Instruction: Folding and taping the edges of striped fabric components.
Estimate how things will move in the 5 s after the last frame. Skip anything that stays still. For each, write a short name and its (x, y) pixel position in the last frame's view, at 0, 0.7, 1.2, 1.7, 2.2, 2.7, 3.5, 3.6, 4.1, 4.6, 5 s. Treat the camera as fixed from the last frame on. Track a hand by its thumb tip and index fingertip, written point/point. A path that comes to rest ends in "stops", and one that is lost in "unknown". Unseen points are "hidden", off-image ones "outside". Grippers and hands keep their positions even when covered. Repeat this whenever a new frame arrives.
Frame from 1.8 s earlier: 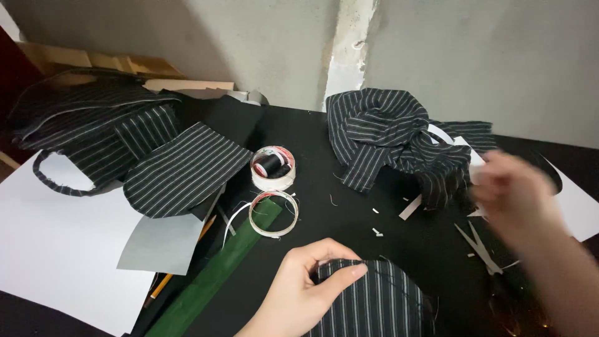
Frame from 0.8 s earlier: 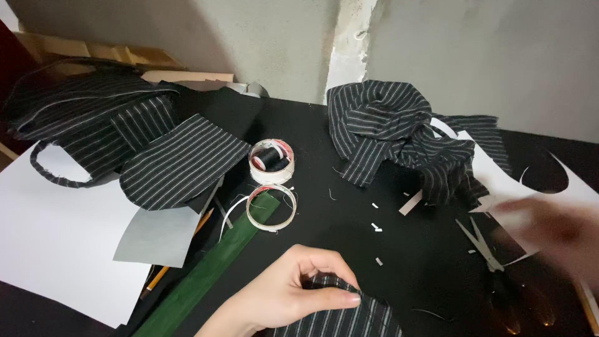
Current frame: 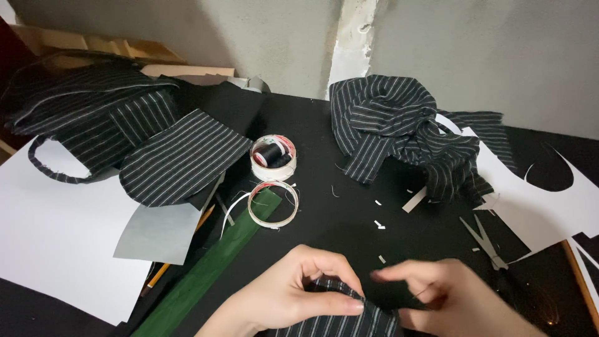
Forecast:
sewing needle with black thread: hidden hidden (527, 171) hidden hidden hidden hidden hidden hidden hidden (365, 265)
left hand: (361, 308)/(362, 300) (356, 317)/(361, 307) (360, 317)/(363, 310) (362, 323)/(364, 313) (373, 324)/(388, 312) (360, 255)/(360, 275) (350, 252)/(367, 262) (350, 257)/(368, 261) (362, 267)/(372, 259) stops
right hand: (388, 317)/(371, 283) (498, 174)/(502, 187) (523, 181)/(528, 199) (395, 311)/(363, 305) (368, 317)/(376, 327) (370, 273)/(380, 284) (377, 263)/(389, 276) (377, 263)/(389, 276) (382, 259)/(393, 278) (375, 255)/(392, 280) (370, 265)/(393, 280)

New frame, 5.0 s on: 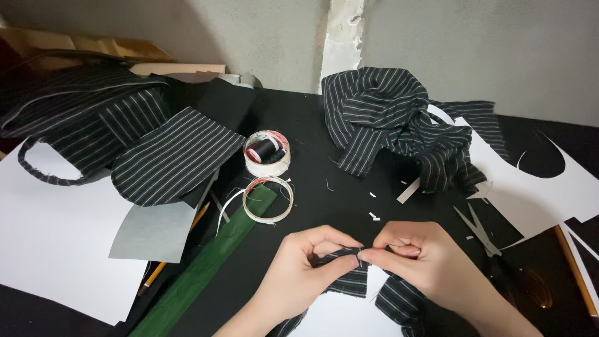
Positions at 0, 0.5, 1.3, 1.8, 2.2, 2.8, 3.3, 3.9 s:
sewing needle with black thread: (360, 256) (366, 248) (375, 233) (367, 239) (368, 239) (367, 238) (371, 246) (365, 244)
left hand: (357, 260)/(363, 252) (369, 277)/(364, 255) (355, 252)/(354, 241) (351, 248)/(350, 240) (351, 248)/(350, 240) (351, 248)/(349, 240) (348, 258)/(354, 254) (357, 264)/(358, 261)
right hand: (365, 256)/(388, 271) (364, 265)/(385, 276) (394, 243)/(384, 247) (383, 249)/(383, 259) (386, 251)/(384, 265) (385, 250)/(380, 260) (383, 259)/(383, 275) (378, 256)/(377, 265)

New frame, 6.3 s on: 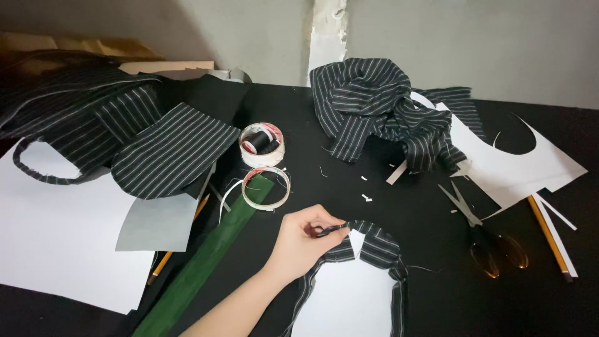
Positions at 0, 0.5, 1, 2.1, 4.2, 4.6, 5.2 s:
rounded striped fabric piece with white paper backing: (348, 290) (348, 285) (352, 288) (349, 288) (271, 272) (282, 286) (288, 284)
left hand: (347, 230)/(344, 229) (347, 225)/(342, 223) (351, 232)/(345, 229) (352, 234)/(347, 230) (272, 206)/(261, 202) (292, 224)/(280, 220) (303, 243)/(296, 234)

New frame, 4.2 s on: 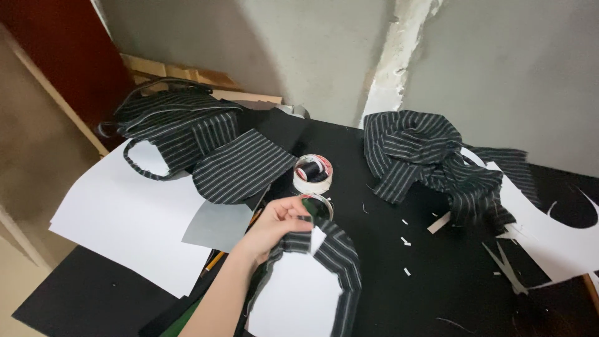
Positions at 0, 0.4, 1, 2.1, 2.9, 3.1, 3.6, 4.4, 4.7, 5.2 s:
rounded striped fabric piece with white paper backing: (304, 286) (313, 300) (319, 298) (329, 290) (339, 298) (345, 303) (347, 285) (352, 276) (351, 278) (350, 280)
sewing needle with black thread: hidden hidden hidden hidden hidden hidden (365, 213) (367, 214) (352, 220) (353, 222)
left hand: (314, 226)/(306, 221) (329, 246)/(320, 240) (338, 265)/(333, 255) (342, 254)/(330, 236) (355, 274)/(331, 251) (367, 276)/(349, 263) (345, 240)/(365, 228) (349, 229)/(344, 223) stops

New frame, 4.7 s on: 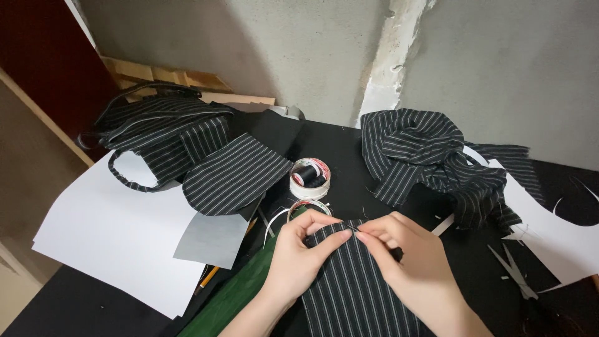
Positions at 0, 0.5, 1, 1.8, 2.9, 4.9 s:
rounded striped fabric piece with white paper backing: (356, 288) (354, 291) (354, 297) (357, 301) (358, 300) (353, 317)
left hand: (349, 232)/(342, 230) (352, 233)/(345, 233) (353, 237)/(345, 245) (352, 243)/(346, 250) (355, 243)/(350, 248) (369, 277)/(362, 275)
right hand: (363, 236)/(358, 232) (365, 239)/(363, 242) (364, 243)/(366, 254) (363, 244)/(368, 247) (360, 239)/(369, 258) outside

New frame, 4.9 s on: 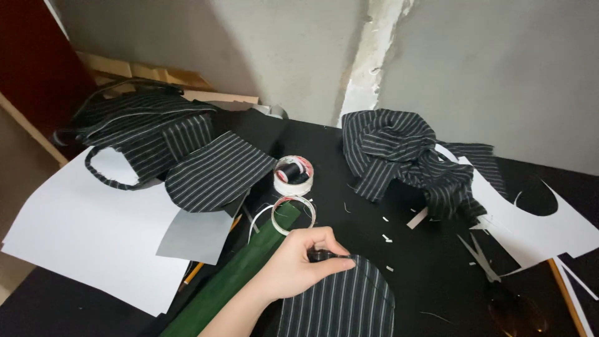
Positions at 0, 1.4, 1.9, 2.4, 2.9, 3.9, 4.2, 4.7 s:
rounded striped fabric piece with white paper backing: (339, 301) (340, 289) (335, 292) (338, 296) (334, 306) (336, 311) (335, 313) (338, 319)
left hand: (353, 263)/(346, 262) (351, 252)/(340, 251) (352, 258)/(339, 258) (351, 264)/(341, 260) (355, 284)/(344, 275) (354, 287)/(341, 276) (353, 288)/(340, 277) (362, 302)/(353, 283)
right hand: (577, 317)/(565, 310) (381, 284)/(377, 291) (415, 280)/(404, 295) (411, 264)/(398, 272) (403, 268)/(396, 272) (498, 250)/(489, 244) (498, 249)/(492, 245) (394, 308)/(389, 313)

